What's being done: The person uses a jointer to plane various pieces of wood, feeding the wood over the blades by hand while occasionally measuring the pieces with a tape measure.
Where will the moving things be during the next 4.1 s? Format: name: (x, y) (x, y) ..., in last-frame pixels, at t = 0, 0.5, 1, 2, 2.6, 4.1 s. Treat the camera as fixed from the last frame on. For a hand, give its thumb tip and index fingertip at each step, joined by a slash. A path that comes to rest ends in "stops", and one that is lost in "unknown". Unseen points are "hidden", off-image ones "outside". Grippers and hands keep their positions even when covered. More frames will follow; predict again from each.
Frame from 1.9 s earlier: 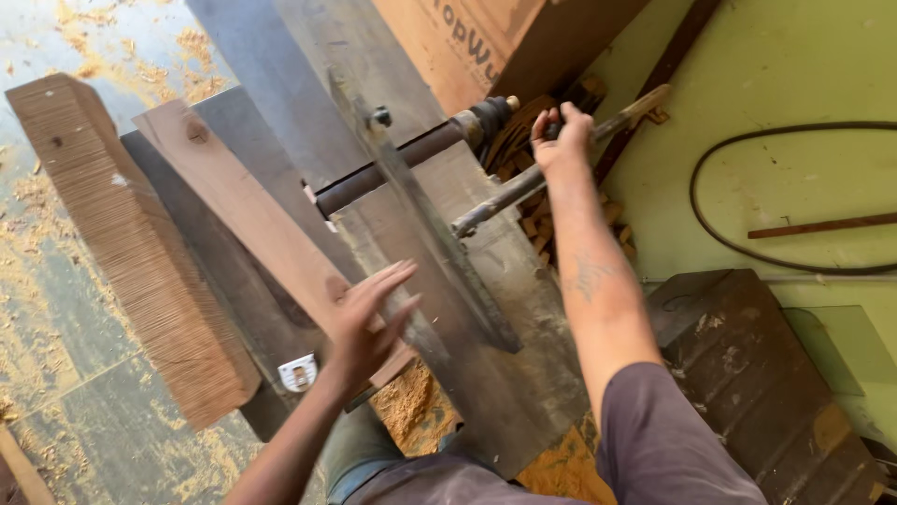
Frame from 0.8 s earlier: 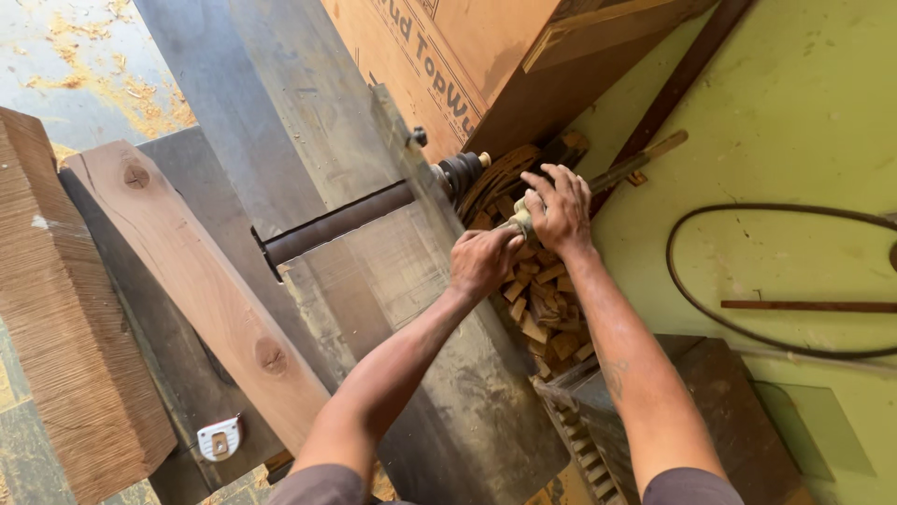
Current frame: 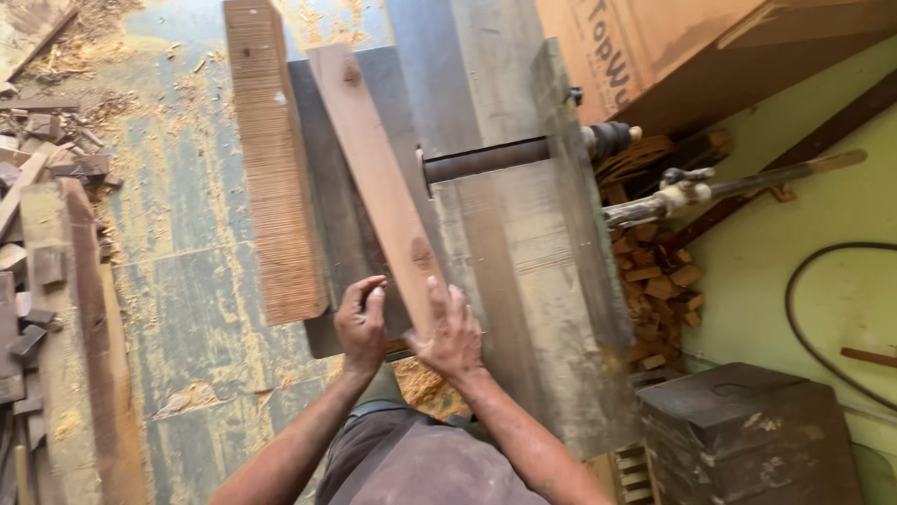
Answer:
planed wooden board with knots: (381, 189) (512, 343) (545, 363) (537, 372) (535, 365) (543, 384)
white tape measure: (360, 310) (360, 310) (420, 335) (490, 276) (463, 278) (493, 493)
left hand: (376, 289)/(378, 277) (509, 358)/(487, 322) (439, 310)/(439, 297) (498, 269)/(491, 265) (468, 272)/(464, 269) (497, 474)/(489, 471)
right hand: (409, 332)/(432, 274) (587, 501)/(567, 430) (579, 456)/(585, 433) (556, 251)/(560, 247) (552, 258)/(556, 264) (572, 501)/(571, 444)

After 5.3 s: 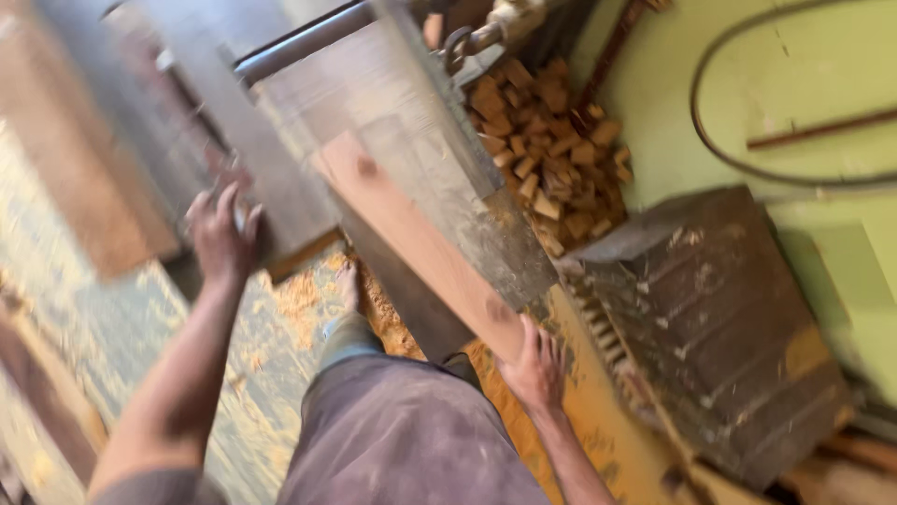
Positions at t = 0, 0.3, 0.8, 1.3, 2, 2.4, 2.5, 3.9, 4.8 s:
planed wooden board with knots: (423, 252) (476, 382) (461, 287) (491, 252) (450, 170) (439, 151) (438, 152) (399, 81) (352, 22)
left hand: (259, 208)/(231, 182) (332, 310)/(337, 307) (438, 288)/(438, 269) (485, 220)/(446, 185) (452, 122)/(405, 90) (445, 108)/(398, 75) (444, 107)/(398, 74) (415, 54)/(368, 18) (413, 56)/(390, 19)
right hand: (494, 363)/(525, 316) (495, 464)/(540, 431) (509, 416)/(501, 374) (521, 348)/(543, 308) (485, 267)/(499, 231) (479, 255)/(495, 220) (478, 254)/(495, 220) (453, 201)/(448, 171) (414, 147)/(417, 110)

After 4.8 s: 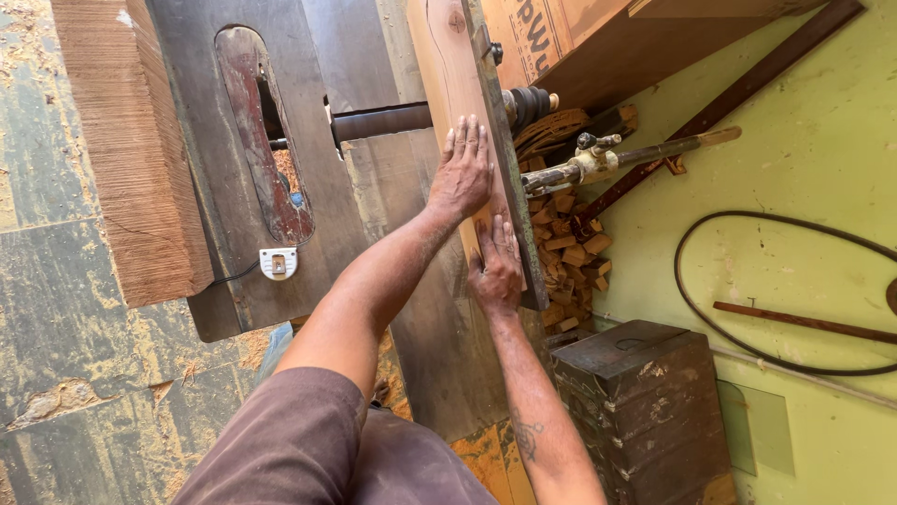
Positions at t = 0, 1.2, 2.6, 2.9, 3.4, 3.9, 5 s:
planed wooden board with knots: (465, 129) (449, 61) outside outside (241, 142) (302, 241) (311, 251)
white tape measure: (278, 262) (278, 262) (295, 273) (293, 288) (283, 372) (338, 398) (274, 372)
left hand: (492, 160)/(481, 121) (141, 214)/(115, 195) (305, 302)/(296, 260) (315, 308)/(297, 263) (298, 364)/(296, 349) (366, 386)/(343, 346) (290, 361)/(280, 357)
right hand: (469, 240)/(482, 209) (458, 161)/(462, 125) (439, 42)/(446, 16) outside (313, 268)/(320, 229) (385, 353)/(378, 345) (366, 335)/(373, 309)

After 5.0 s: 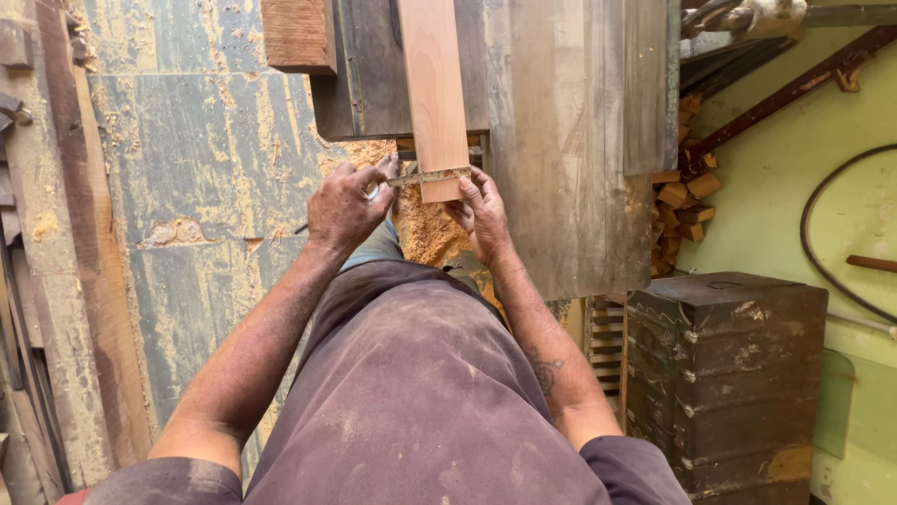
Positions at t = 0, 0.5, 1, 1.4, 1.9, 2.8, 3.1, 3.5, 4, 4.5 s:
planed wooden board with knots: (432, 63) (498, 212) (495, 216) (494, 214) (492, 214) (725, 99) (534, 204) (624, 255) (616, 169) (620, 144)
white tape measure: (374, 189) (406, 126) (398, 131) (398, 140) (393, 121) (373, 55) stops
left hand: (387, 189)/(378, 186) (412, 120)/(408, 117) (407, 126)/(400, 124) (408, 133)/(402, 131) (408, 113)/(396, 89) (616, 242)/(621, 170) (519, 283)/(517, 260) (562, 260)/(565, 241) (625, 160)/(617, 109) (632, 125)/(623, 74)
right hand: (463, 179)/(469, 167) (564, 355)/(568, 344) (555, 360)/(560, 349) (554, 361)/(557, 350) (547, 361)/(547, 339) (550, 315)/(622, 283) (499, 385)/(553, 362) (570, 402)/(613, 375) (580, 288)/(618, 262) (581, 260)/(619, 234)

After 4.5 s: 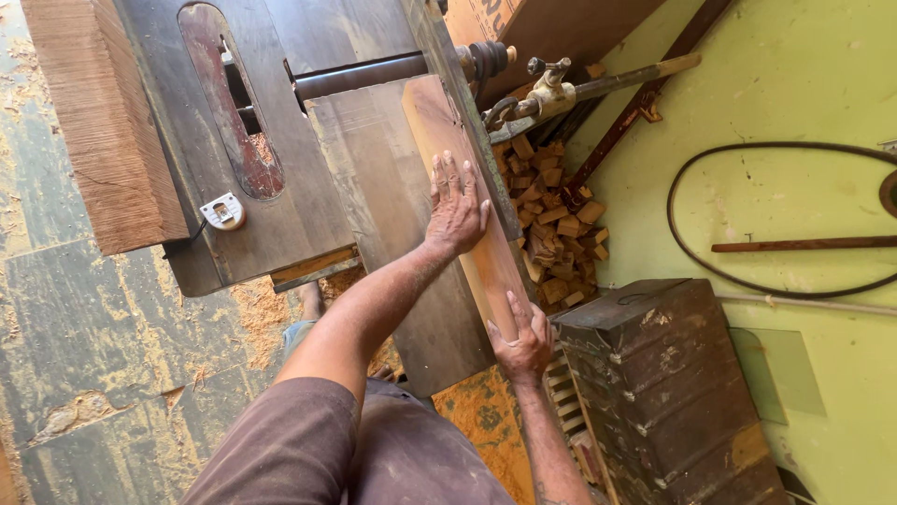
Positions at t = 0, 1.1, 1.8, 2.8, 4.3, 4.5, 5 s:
planed wooden board with knots: (474, 224) (457, 182) (451, 166) (442, 140) (427, 91) (423, 78) (412, 56)
left hand: (487, 199)/(465, 161) (475, 169)/(452, 131) (471, 155)/(449, 118) (429, 141)/(423, 109) (174, 154)/(66, 117) stops
right hand: (489, 325)/(511, 293) (477, 296)/(500, 263) (475, 279)/(478, 254) (452, 197)/(456, 169) (434, 145)/(439, 114) (427, 129)/(433, 96) (416, 102)/(421, 68)

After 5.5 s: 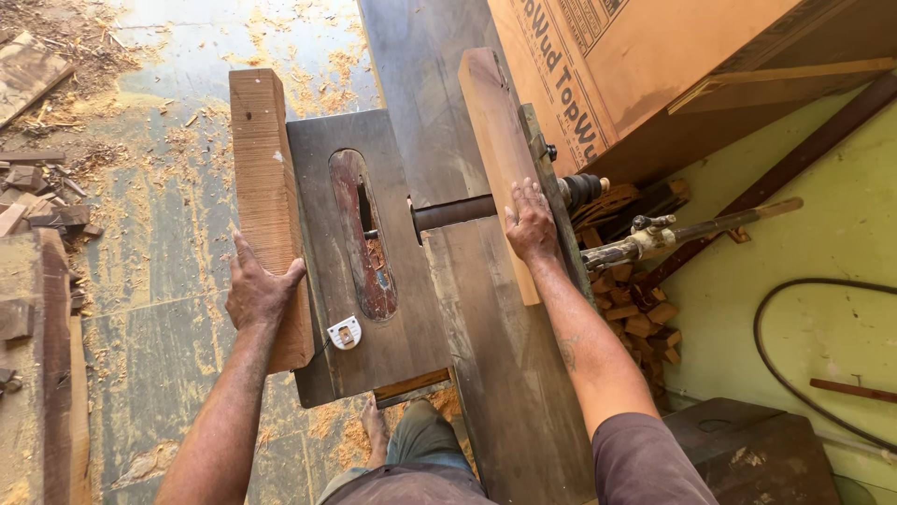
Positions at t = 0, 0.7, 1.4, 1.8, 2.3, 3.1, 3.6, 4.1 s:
planed wooden board with knots: (507, 168) (500, 133) (492, 105) (488, 89) (475, 50) (371, 257) (386, 315) (396, 337)
white tape measure: (345, 332) (345, 332) (345, 332) (345, 332) (345, 332) (359, 347) (402, 467) (383, 457)
left hand: (302, 263)/(229, 234) (301, 266)/(227, 238) (298, 274)/(223, 247) (297, 278)/(224, 251) (300, 280)/(224, 246) (374, 355)/(366, 335) (423, 469)/(418, 448) (395, 450)/(390, 441)
right hand: (506, 206)/(515, 178) (495, 171)/(500, 145) (485, 144)/(490, 118) (481, 128)/(486, 100) (462, 78)/(483, 44) (381, 320)/(401, 275) (431, 448)/(417, 439) (458, 398)/(462, 384)

